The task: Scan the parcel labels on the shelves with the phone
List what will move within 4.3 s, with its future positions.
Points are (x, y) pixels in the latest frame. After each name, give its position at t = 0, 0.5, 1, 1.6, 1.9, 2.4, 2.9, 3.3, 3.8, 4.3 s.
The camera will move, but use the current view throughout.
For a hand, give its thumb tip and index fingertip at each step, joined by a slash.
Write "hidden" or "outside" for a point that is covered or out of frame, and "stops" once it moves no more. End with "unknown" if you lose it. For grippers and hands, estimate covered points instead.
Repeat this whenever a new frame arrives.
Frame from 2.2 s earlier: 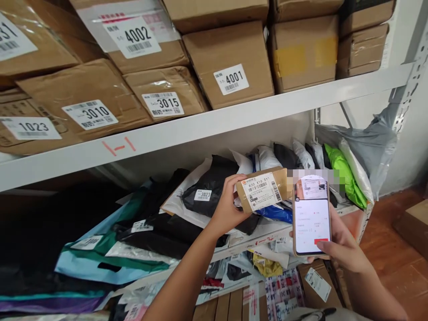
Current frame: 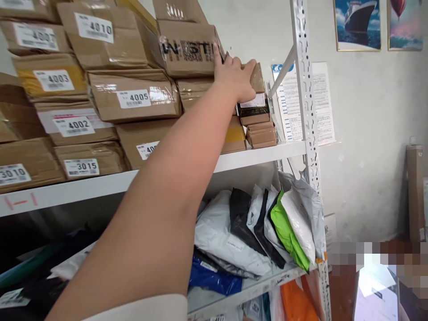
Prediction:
smartphone: hidden (349, 311) (336, 318) outside outside outside outside outside outside outside
left hand: (256, 98)/(254, 64) (298, 218)/(317, 201) (321, 300)/(335, 301) (313, 319)/(322, 310) outside/(318, 311) outside/(314, 311) outside/(311, 312) outside/(314, 316) outside/(316, 319) (214, 240)/(203, 242)

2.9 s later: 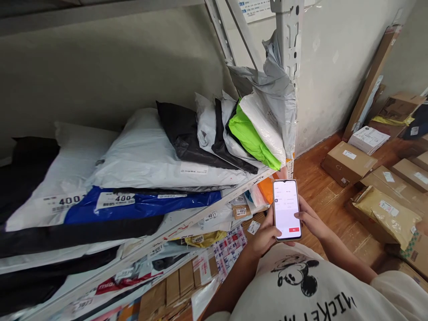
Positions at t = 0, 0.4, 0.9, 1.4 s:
smartphone: (287, 210) (286, 208) (287, 206) (296, 198)
left hand: (282, 236)/(279, 195) (277, 211)/(281, 197) (280, 210)/(283, 198) (146, 174)/(129, 180)
right hand: (293, 216)/(285, 197) (292, 224)/(282, 199) (309, 201)/(279, 194) (308, 190)/(295, 188)

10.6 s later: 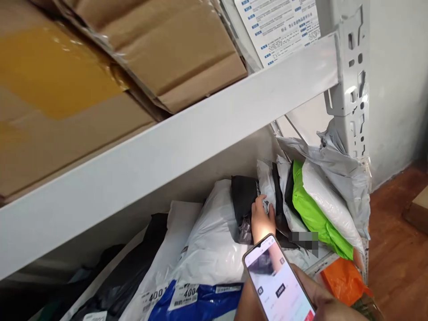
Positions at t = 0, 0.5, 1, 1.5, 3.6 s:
smartphone: (278, 284) (299, 286) (307, 292) (306, 274) (285, 238)
small light gray mailer bag: (267, 181) (265, 185) (269, 193) (267, 188) (263, 187)
thin black mailer bag: (280, 203) (280, 203) (286, 194) (282, 194) (282, 194)
left hand: (268, 207)/(265, 196) (281, 208)/(285, 205) (291, 206)/(292, 193) (275, 191)/(278, 186) (276, 194)/(271, 183)
right hand: outside/(269, 264) outside/(285, 261) outside/(293, 257) (325, 304)/(295, 243) (297, 258)/(282, 220)

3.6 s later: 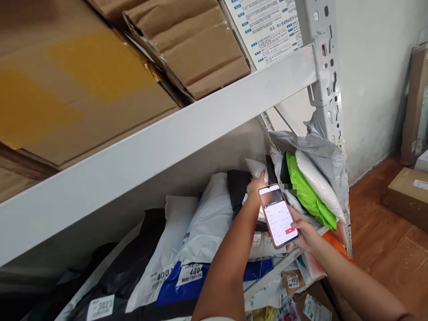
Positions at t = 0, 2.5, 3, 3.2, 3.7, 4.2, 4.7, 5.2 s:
smartphone: (278, 216) (280, 213) (280, 219) (283, 223) (300, 259) (335, 234) (353, 243) (338, 256)
small light gray mailer bag: (256, 178) hidden hidden hidden (253, 192) (247, 188) stops
thin black mailer bag: (271, 169) (271, 169) (271, 169) (271, 169) (272, 184) (273, 213) (267, 219) (267, 209)
crumpled white mailer bag: (280, 171) (280, 171) (280, 171) (280, 171) (280, 171) (280, 171) (280, 171) (284, 180)
right hand: (288, 228)/(275, 203) (288, 233)/(279, 198) (291, 246)/(279, 201) (293, 251)/(282, 202) (325, 290)/(292, 232) (352, 257)/(333, 218) (375, 273)/(351, 226) (357, 286)/(337, 234)

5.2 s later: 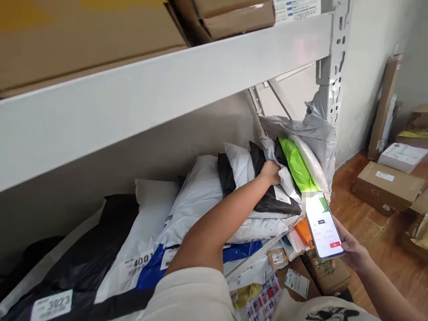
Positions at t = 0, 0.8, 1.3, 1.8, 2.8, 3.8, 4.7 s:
smartphone: (323, 226) (285, 219) (280, 215) (280, 215) (280, 215) (282, 216) (292, 220)
thin black mailer bag: (264, 183) (259, 175) (258, 177) (259, 176) (257, 176) (258, 176) (260, 181)
crumpled white mailer bag: (287, 156) (285, 170) stops
right hand: (338, 246)/(322, 209) (301, 240)/(283, 200) (289, 238)/(278, 198) (287, 239)/(279, 197) (277, 245)/(281, 197) (280, 249)/(285, 197) (301, 253)/(295, 200)

